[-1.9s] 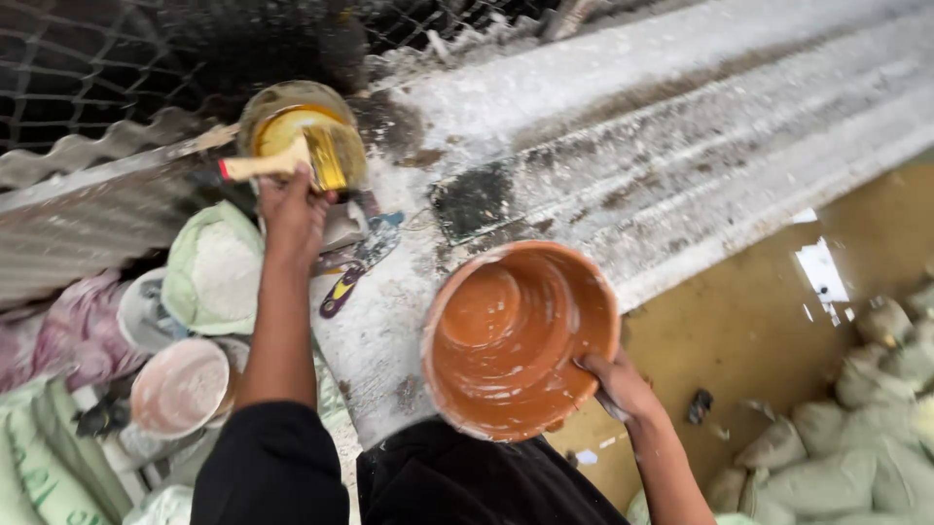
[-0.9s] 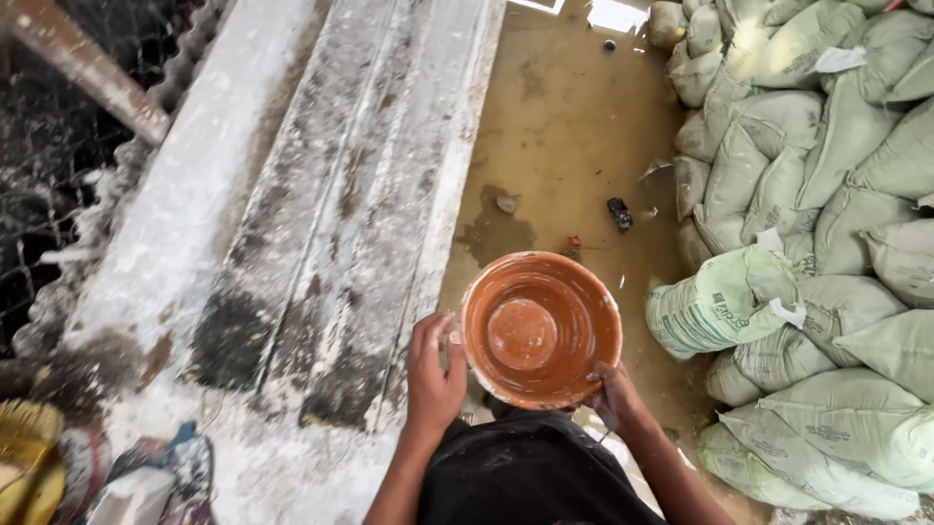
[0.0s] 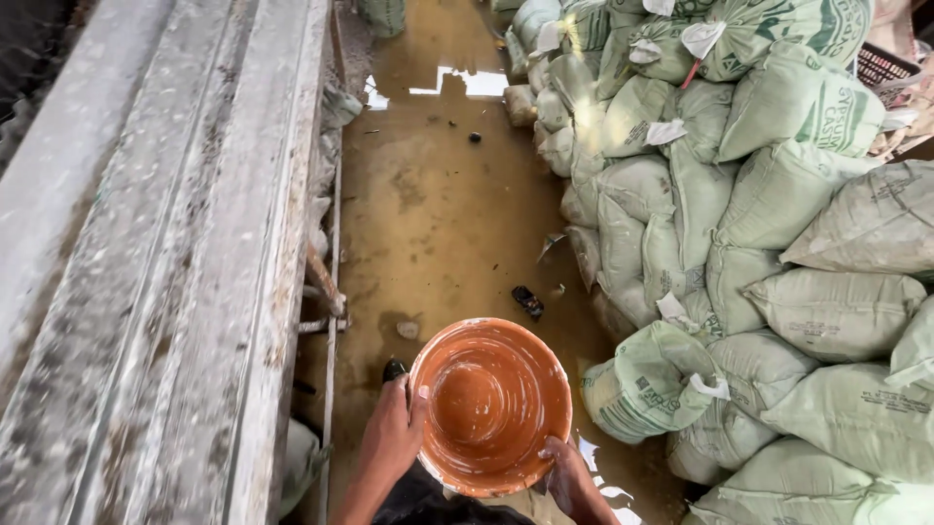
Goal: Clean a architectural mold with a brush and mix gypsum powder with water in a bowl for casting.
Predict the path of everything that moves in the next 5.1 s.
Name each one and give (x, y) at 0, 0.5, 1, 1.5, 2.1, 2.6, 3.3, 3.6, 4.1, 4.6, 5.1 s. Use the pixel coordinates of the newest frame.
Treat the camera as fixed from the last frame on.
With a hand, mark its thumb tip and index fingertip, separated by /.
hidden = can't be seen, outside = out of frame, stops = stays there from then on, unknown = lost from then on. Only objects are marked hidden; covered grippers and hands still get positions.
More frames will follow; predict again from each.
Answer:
orange plastic bucket: (489, 405) (439, 229) (423, 149) (448, 33) outside outside outside outside outside outside outside
left hand: (423, 387)/(407, 372) (370, 195)/(368, 194) (372, 137)/(360, 140) (405, 10)/(396, 24) outside outside outside outside outside outside outside
right hand: (546, 442)/(536, 418) (495, 278)/(491, 281) (469, 162)/(469, 159) (490, 55)/(485, 59) (487, 11)/(486, 18) outside outside outside outside outside outside

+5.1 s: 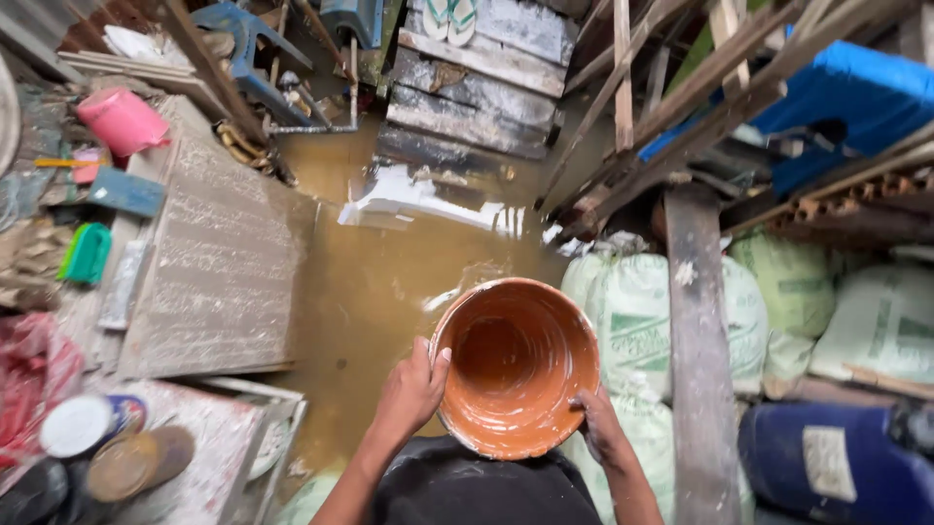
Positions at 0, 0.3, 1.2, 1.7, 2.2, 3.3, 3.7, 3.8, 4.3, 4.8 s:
orange plastic bucket: (515, 367) (564, 254) outside outside outside outside outside outside (354, 97) (334, 174)
left hand: (445, 351)/(426, 356) (499, 236)/(479, 245) outside outside outside (403, 24)/(411, 46) (357, 15)/(366, 32) (356, 14)/(362, 32) (370, 124)/(375, 136) (347, 196)/(345, 210)
right hand: (577, 395)/(572, 375) (621, 283)/(612, 268) outside outside outside outside outside outside (337, 65)/(337, 77) (330, 148)/(327, 153)

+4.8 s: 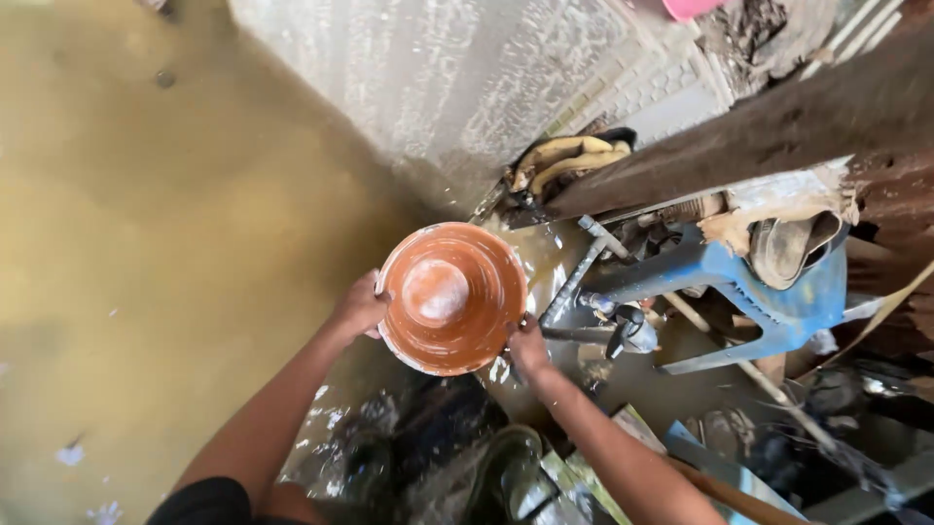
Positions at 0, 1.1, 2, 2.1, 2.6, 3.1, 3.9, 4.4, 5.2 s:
orange plastic bucket: (451, 298) (482, 302) (470, 317) (471, 317) (470, 318) (474, 323) (487, 359) stops
pink water dipper: (692, 7) hidden hidden hidden hidden hidden hidden outside (479, 315)
black tap handle: (623, 330) (623, 330) (623, 330) (623, 330) (623, 330) (623, 330) (623, 330) (623, 330) (588, 341)
left hand: (388, 291)/(377, 272) (419, 277)/(405, 247) (410, 284)/(395, 254) (411, 284)/(397, 257) (407, 280)/(401, 246) (415, 284)/(404, 252) (448, 269)/(430, 221) (553, 7)/outside (439, 369)/(440, 357)
right hand: (507, 321)/(508, 312) (534, 397)/(532, 368) (535, 392)/(533, 362) (534, 392)/(531, 363) (528, 395)/(525, 367) (524, 397)/(521, 370) (543, 407)/(534, 374) (629, 413)/(624, 398) (560, 336)/(581, 322)

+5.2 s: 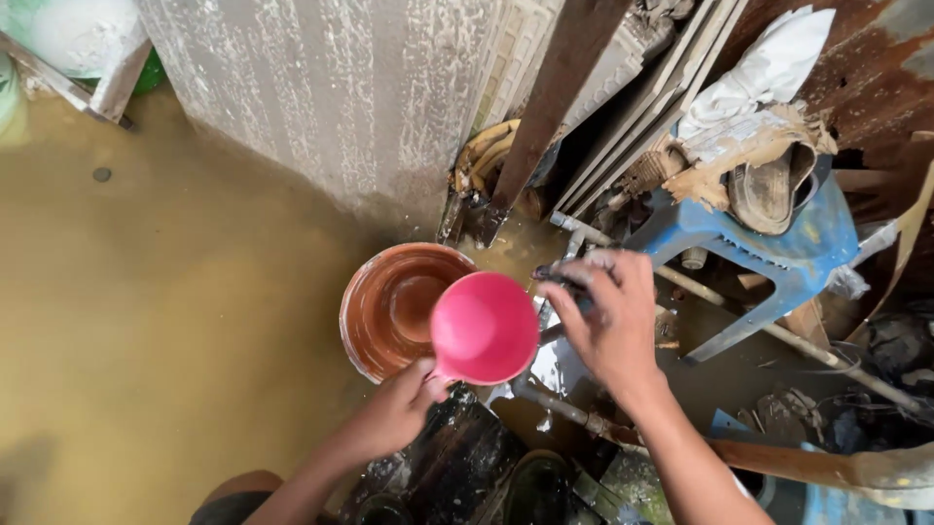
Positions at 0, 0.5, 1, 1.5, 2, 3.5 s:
orange plastic bucket: (404, 311) (404, 311) (375, 316) (386, 394) (385, 409) (412, 366)
pink water dipper: (483, 330) (504, 257) (519, 276) (521, 273) (514, 271) (507, 281)
black tap handle: (575, 290) (577, 261) stops
left hand: (435, 377)/(437, 367) (463, 286)/(447, 295) (473, 303)/(454, 309) (480, 305)/(465, 317) (480, 304)/(466, 326) (471, 316)/(462, 326)
right hand: (542, 291)/(559, 270) (467, 397)/(474, 386) (442, 349)/(438, 344) (453, 387)/(456, 386) (453, 401)/(461, 401) (477, 377)/(478, 352)

